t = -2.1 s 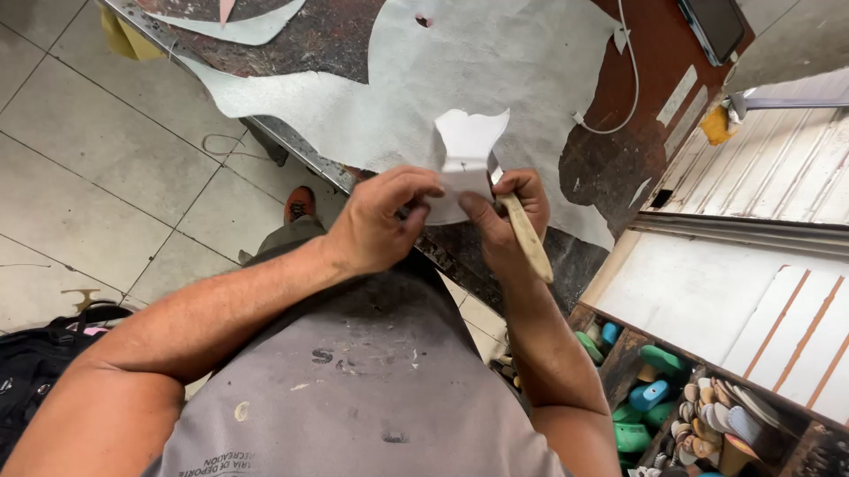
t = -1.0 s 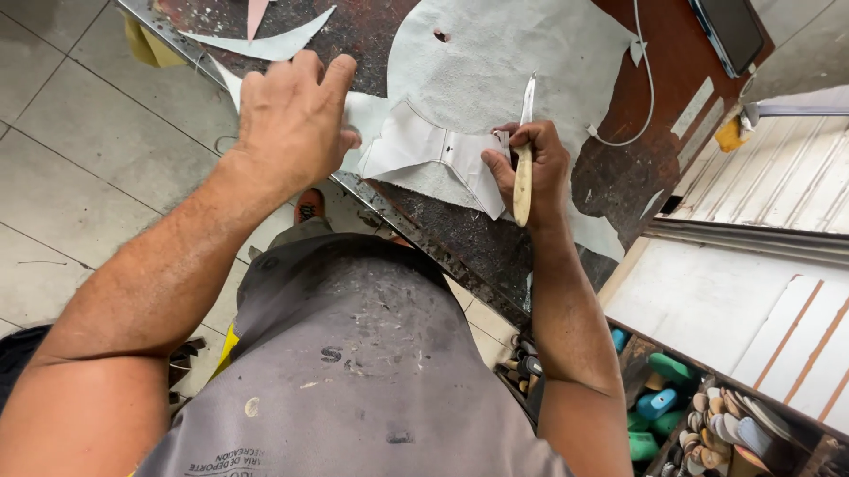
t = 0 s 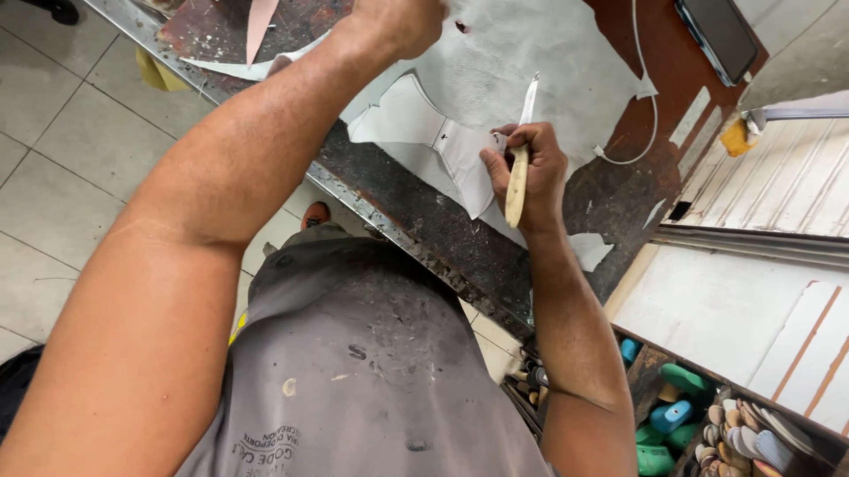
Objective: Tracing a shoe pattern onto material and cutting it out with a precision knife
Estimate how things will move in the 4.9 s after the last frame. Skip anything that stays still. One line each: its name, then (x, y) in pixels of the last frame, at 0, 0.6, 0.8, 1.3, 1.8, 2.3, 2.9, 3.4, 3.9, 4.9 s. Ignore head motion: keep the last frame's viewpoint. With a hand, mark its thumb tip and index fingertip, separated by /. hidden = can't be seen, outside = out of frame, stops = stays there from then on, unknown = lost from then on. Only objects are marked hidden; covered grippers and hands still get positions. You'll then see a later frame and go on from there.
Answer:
white paper shoe pattern: (440, 135) (440, 138) (435, 138) (437, 138) (439, 135) (430, 131) (409, 86) (407, 80) stops
knife with pale wooden handle: (521, 152) (521, 151) (519, 153) (516, 153) (521, 153) (501, 199) (467, 142) (444, 107) (466, 69) (552, 258)
large pale gray leather sheet: (517, 86) (504, 87) (501, 84) (505, 85) (506, 82) (506, 82) (506, 82) (506, 82) (506, 82) (509, 104)
forked pink leather strip: (261, 20) (289, 103) (280, 117) (258, 31) outside stops
crescent-shaped pale leather scrap: (252, 69) (308, 35) (301, 34) hidden hidden hidden hidden hidden hidden hidden
left hand: (429, 13)/(427, 14) (286, 58)/(293, 70) (269, 64)/(306, 45) (270, 76)/(291, 33) (367, 134)/(362, 95) (425, 174)/(424, 129) (370, 93)/(378, 68) (375, 79)/(392, 68) (371, 80)/(402, 83) (409, 95)/(435, 43)
right hand: (485, 147)/(514, 143) (483, 149)/(510, 142) (481, 149)/(507, 143) (482, 148)/(509, 143) (487, 148)/(509, 143) (463, 176)/(490, 184) (429, 141)/(455, 128) (405, 110)/(438, 97) (435, 72)/(462, 55) (531, 234)/(558, 247)

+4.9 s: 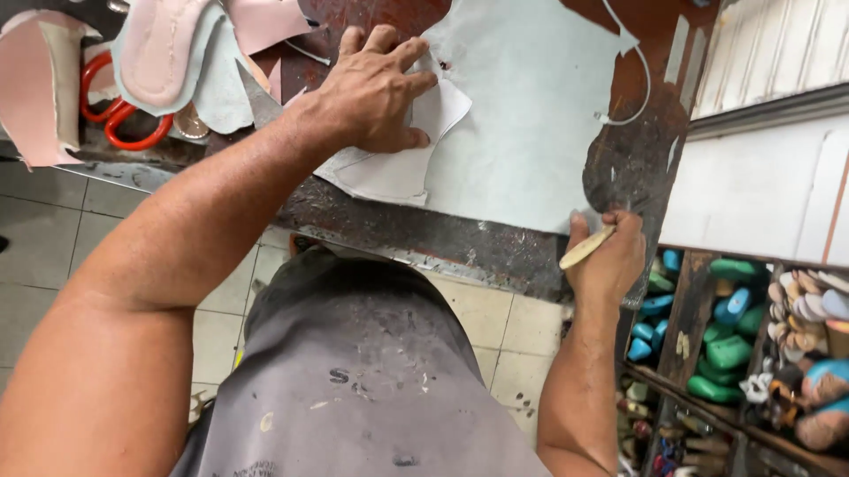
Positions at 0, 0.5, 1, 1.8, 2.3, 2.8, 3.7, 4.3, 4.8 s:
white paper shoe pattern: (422, 130) (440, 149) (456, 158) (445, 160) (445, 158) (446, 159) (470, 162) (464, 165) (448, 150)
knife with pale wooden handle: (605, 233) (631, 222) (527, 153) (509, 141) (511, 137) (512, 146) (495, 239) (517, 190) (491, 174)
large pale gray leather sheet: (517, 113) (532, 128) (531, 119) stops
left hand: (429, 146)/(431, 86) (436, 177)/(447, 122) (436, 190)/(451, 128) (419, 184)/(447, 130) (424, 188)/(450, 139) (420, 187)/(445, 139) (381, 131)/(388, 90) (399, 224)/(405, 206) (388, 206)/(386, 201)
right hand: (577, 218)/(607, 221) (605, 206)/(627, 216) (492, 143)/(513, 145) (494, 132)/(506, 131) (492, 131)/(507, 127) (471, 142)/(505, 139) (477, 215)/(476, 233) (480, 182)/(502, 179) (453, 173)/(482, 167)

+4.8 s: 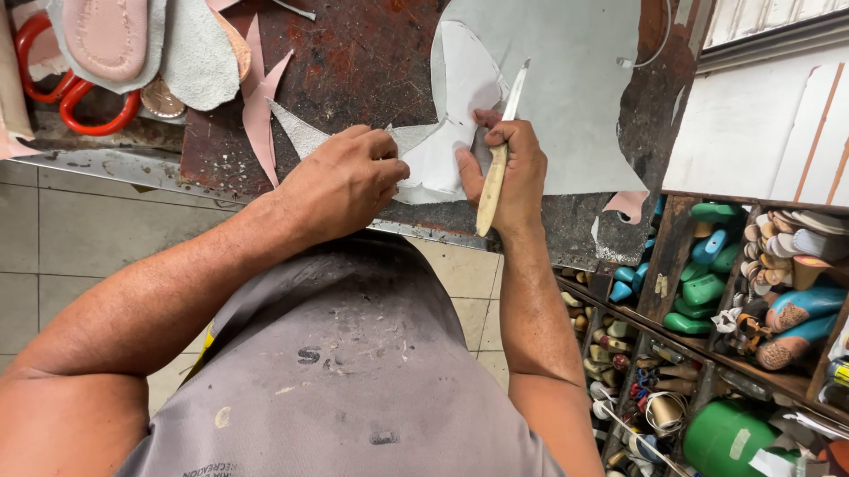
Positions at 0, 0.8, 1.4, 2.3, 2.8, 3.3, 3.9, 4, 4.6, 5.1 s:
knife with pale wooden handle: (501, 148) (481, 139) (478, 145) (494, 139) (515, 109) (502, 115) (503, 122) stops
left hand: (393, 186)/(390, 181) (383, 181)/(380, 185) (382, 185)/(380, 184) (431, 142)/(426, 146) (416, 171)/(435, 141) (373, 199)/(441, 140) (371, 197)/(447, 114) (374, 196)/(447, 118) (379, 195)/(450, 128) (410, 173)/(435, 126)
right hand: (460, 148)/(492, 142) (440, 151)/(469, 137) (436, 160)/(464, 149) (453, 150)/(483, 130) (460, 115)/(508, 101) (438, 173)/(493, 115) (438, 170)/(496, 115) (439, 170)/(497, 118) (442, 168)/(495, 125) (445, 169)/(494, 124)

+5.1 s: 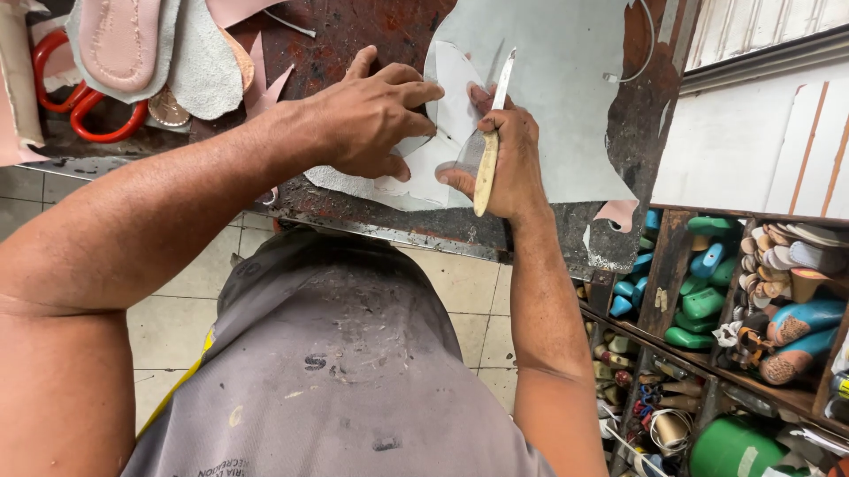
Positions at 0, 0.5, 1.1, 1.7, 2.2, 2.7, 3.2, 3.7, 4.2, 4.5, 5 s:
white paper shoe pattern: (446, 136) (446, 136) (451, 135) (451, 138) (451, 138) (451, 138) (451, 138) (448, 133) (443, 130) (462, 182) (462, 182)
knife with pale wooden handle: (494, 133) (496, 127) (492, 125) (492, 146) (457, 368) (391, 331) (482, 206) (476, 193) (477, 177) stops
left hand: (403, 179)/(428, 135) (411, 184)/(419, 146) (427, 171)/(439, 137) (428, 172)/(443, 129) (424, 185)/(447, 132) (410, 196)/(443, 131) (418, 185)/(440, 132) (403, 204)/(446, 139) (375, 208)/(446, 123) (427, 183)/(434, 122) (418, 194)/(453, 113)
right hand: (437, 176)/(484, 132) (445, 170)/(487, 126) (443, 162)/(485, 125) (447, 169)/(483, 143) (507, 422)/(452, 440) (426, 380)/(372, 355) (451, 201)/(470, 203) (451, 201)/(468, 195) (445, 200)/(472, 177) (439, 197)/(469, 176) (434, 191)/(464, 172)

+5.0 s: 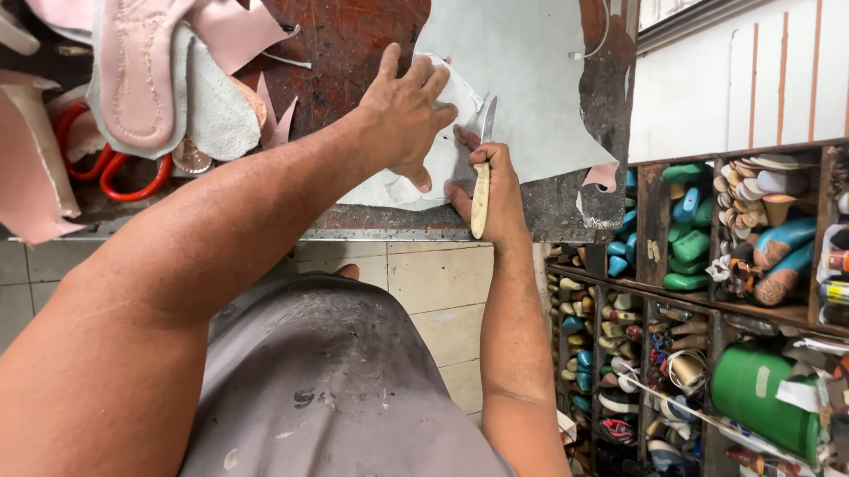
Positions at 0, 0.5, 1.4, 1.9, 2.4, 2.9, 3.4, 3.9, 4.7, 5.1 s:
knife with pale wooden handle: (483, 166) (543, 194) outside outside stops
clear pen with black cap: hidden hidden hidden hidden hidden hidden hidden (285, 34) outside outside
left hand: (432, 191)/(447, 113) (431, 196)/(450, 112) (465, 153)/(465, 106) (439, 200)/(462, 94) (425, 198)/(463, 102) (431, 197)/(451, 110) (437, 182)/(451, 113) (425, 195)/(459, 113) (418, 194)/(448, 111) (426, 198)/(456, 116)
right hand: (448, 185)/(473, 162) (520, 176)/(516, 195) (366, 11)/outside (299, 58)/(283, 34) (273, 29)/(237, 10) (273, 25)/(250, 1) (289, 38)/(262, 7) (320, 3)/outside (285, 36)/outside outside

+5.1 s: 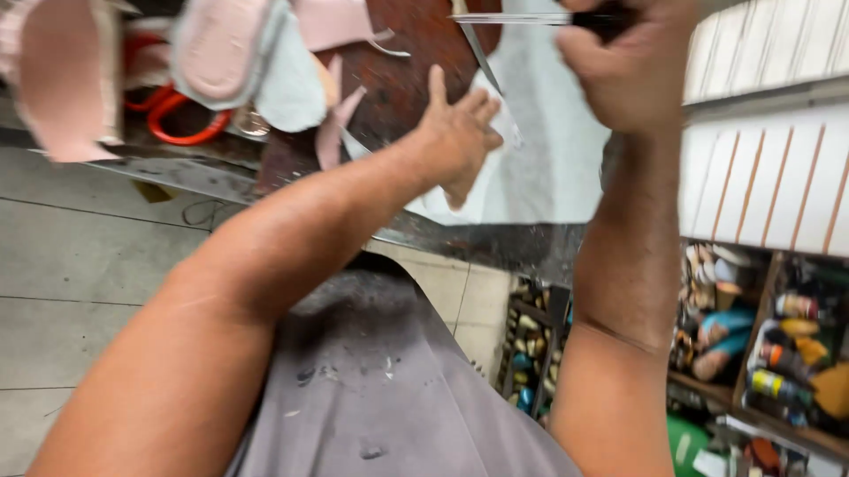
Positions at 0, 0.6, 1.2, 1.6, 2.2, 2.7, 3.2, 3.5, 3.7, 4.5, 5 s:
knife with pale wooden handle: (471, 33) (471, 33) outside (543, 41) stops
clear pen with black cap: (544, 19) (576, 241) (489, 25) (627, 134) (563, 211) (540, 230) (587, 155) (554, 78) (551, 74) (551, 74) (563, 84)
left hand: (457, 211)/(503, 143) (458, 220)/(500, 145) (456, 218)/(500, 147) (458, 223)/(503, 147) (473, 181)/(491, 156) (474, 187)/(495, 156) (487, 183)/(491, 157) (495, 172)/(501, 147) (495, 172)/(502, 145) (495, 177)/(511, 139) (496, 178)/(512, 137)
right hand: (569, 27)/(571, 16) (546, 236)/(544, 233) (481, 16)/(475, 3) (620, 110)/(592, 90) (533, 195)/(536, 194) (518, 211)/(508, 194) (547, 139)/(549, 141) (515, 82)/(518, 79) (510, 81)/(515, 77) (508, 81)/(516, 78) (522, 90)/(529, 90)

